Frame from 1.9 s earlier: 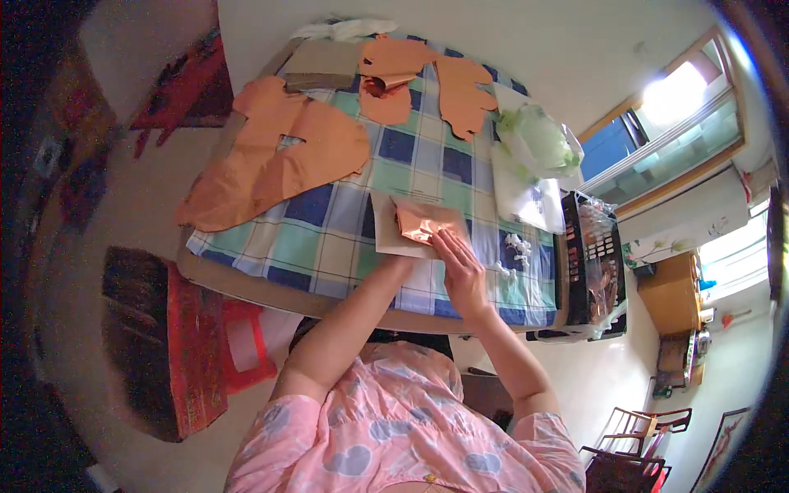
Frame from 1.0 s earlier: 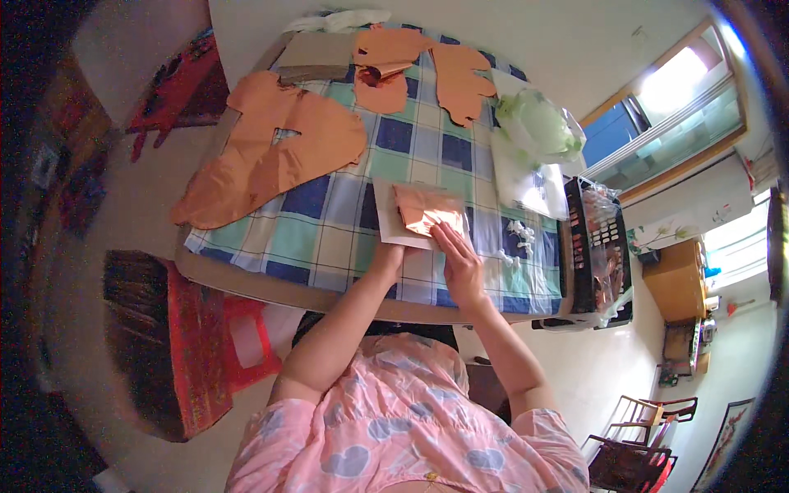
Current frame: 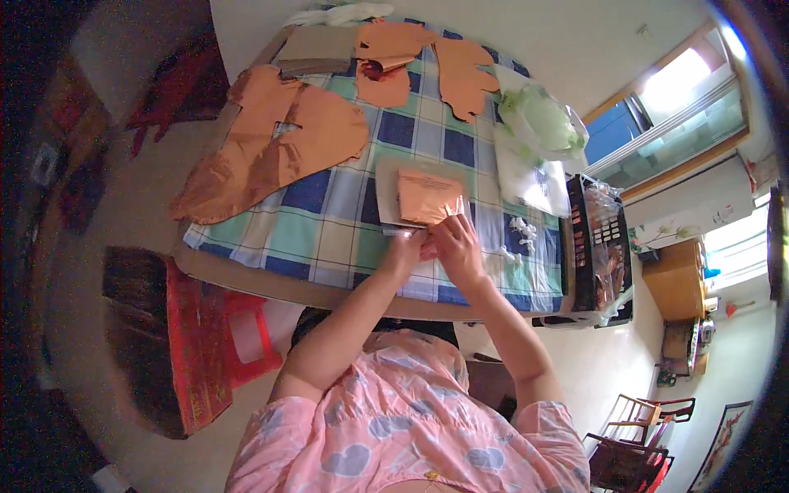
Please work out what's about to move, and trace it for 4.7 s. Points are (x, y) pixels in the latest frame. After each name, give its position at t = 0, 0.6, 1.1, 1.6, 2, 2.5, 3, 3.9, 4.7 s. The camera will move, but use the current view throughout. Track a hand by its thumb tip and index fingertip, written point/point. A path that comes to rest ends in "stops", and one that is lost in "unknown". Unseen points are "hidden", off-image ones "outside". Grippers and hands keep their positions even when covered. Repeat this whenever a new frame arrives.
left hand: (426, 227)/(433, 229) (427, 230)/(433, 235) (425, 275)/(420, 277) (392, 284)/(394, 261) (386, 281)/(391, 267) (387, 282)/(393, 270) (392, 271)/(396, 257) (363, 211)/(374, 189) (375, 248)/(381, 221)
right hand: (434, 244)/(432, 227) (432, 235)/(430, 225) (431, 257)/(427, 244) (441, 258)/(445, 230) (417, 271)/(410, 244) (404, 258)/(407, 225) (415, 263)/(410, 237) (540, 241)/(542, 233) (547, 255)/(550, 257)

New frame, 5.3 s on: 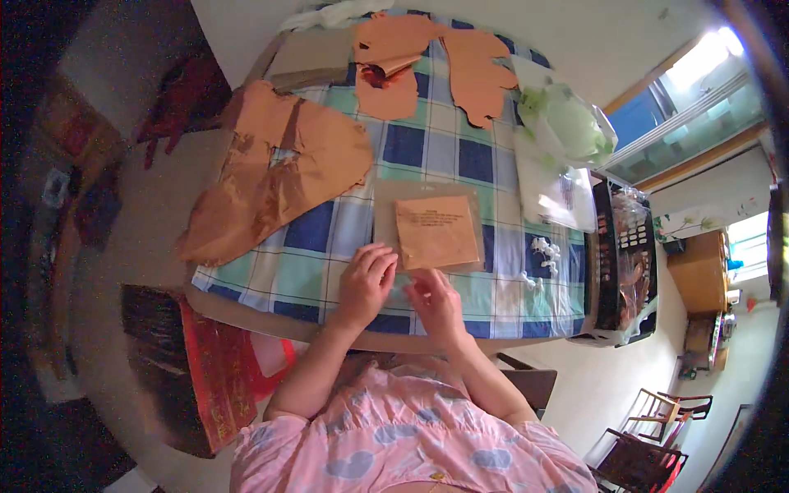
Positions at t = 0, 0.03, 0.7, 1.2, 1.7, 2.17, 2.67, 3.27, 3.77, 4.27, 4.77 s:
left hand: (393, 267)/(392, 257) (393, 267)/(392, 256) (401, 304)/(405, 294) (396, 284)/(399, 273) (398, 292)/(403, 283) (400, 285)/(402, 282) (408, 277)/(407, 265) (399, 286)/(405, 276) (386, 278)/(393, 266) (384, 288)/(389, 278) (387, 289)/(398, 268)
right hand: (412, 291)/(418, 282) (409, 290)/(415, 280) (434, 231)/(439, 204) (434, 230)/(439, 204) (433, 231)/(434, 205) (420, 239)/(432, 206) unknown

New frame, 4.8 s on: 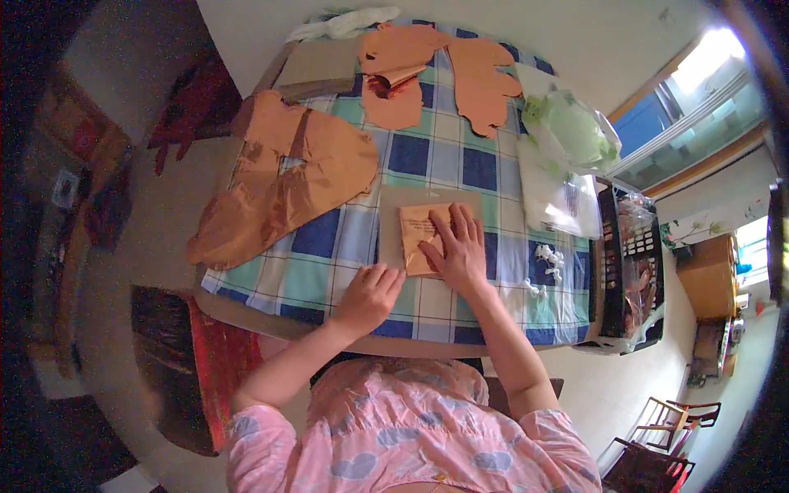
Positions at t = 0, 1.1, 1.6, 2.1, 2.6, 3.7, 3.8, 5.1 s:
left hand: (392, 294)/(402, 274) (401, 275)/(393, 243) (430, 309)/(436, 299) (472, 294)/(471, 288) (399, 279)/(402, 246) (403, 272)/(405, 249) (403, 272)/(405, 249) (396, 272)/(401, 248)
right hand: (425, 245)/(437, 214) (413, 236)/(416, 209) (491, 286)/(497, 284) (483, 287)/(489, 289) (452, 282)/(449, 265) (451, 296)/(446, 271) (449, 298)/(442, 275) (424, 272)/(415, 252)

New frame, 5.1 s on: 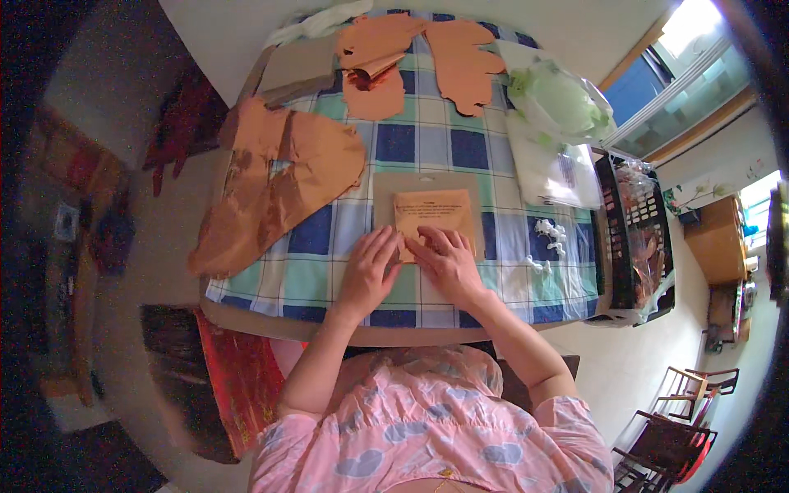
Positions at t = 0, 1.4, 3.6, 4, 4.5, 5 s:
left hand: (395, 262)/(398, 238) (463, 274)/(460, 269) (388, 274)/(387, 267) (390, 266)/(387, 263) (379, 260)/(381, 250) (368, 250)/(374, 235)
right hand: (424, 259)/(412, 240) (454, 238)/(452, 224) (468, 272)/(467, 262) (466, 261)/(469, 255) (473, 254)/(469, 242) (488, 231)/(488, 222)

